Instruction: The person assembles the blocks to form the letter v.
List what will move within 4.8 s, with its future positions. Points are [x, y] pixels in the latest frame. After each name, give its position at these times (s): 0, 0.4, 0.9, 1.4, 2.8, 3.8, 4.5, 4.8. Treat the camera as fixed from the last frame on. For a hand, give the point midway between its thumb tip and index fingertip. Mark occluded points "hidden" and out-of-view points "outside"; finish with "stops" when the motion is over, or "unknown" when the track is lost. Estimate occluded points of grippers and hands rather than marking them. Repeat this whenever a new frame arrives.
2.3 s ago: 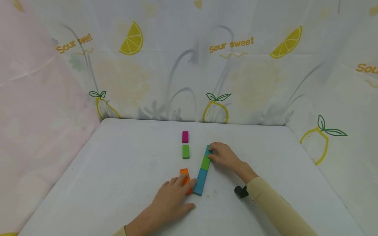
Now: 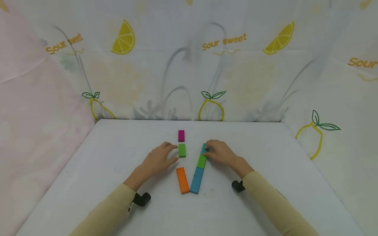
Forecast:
small green block: [182, 150] [182, 150] [182, 150] [182, 151] [180, 150] [178, 157] stops
left hand: [174, 154] [176, 151] [179, 151] [180, 152] [177, 153] [176, 160] [175, 163] [175, 163]

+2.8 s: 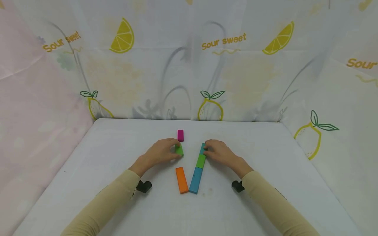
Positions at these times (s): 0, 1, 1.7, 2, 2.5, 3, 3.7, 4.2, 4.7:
small green block: [179, 150] [177, 157] [177, 160] stops
left hand: [177, 153] [175, 160] [174, 163] stops

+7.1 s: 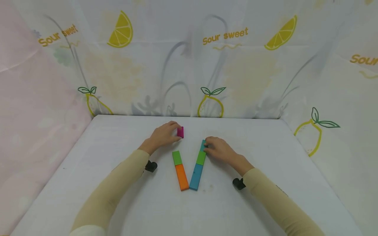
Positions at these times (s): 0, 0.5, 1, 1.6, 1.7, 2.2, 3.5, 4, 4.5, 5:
small magenta block: [180, 132] [180, 132] [180, 132] [179, 135] [178, 135] [176, 138] [173, 143] stops
left hand: [177, 134] [177, 135] [177, 135] [177, 138] [176, 138] [174, 141] [172, 147] stops

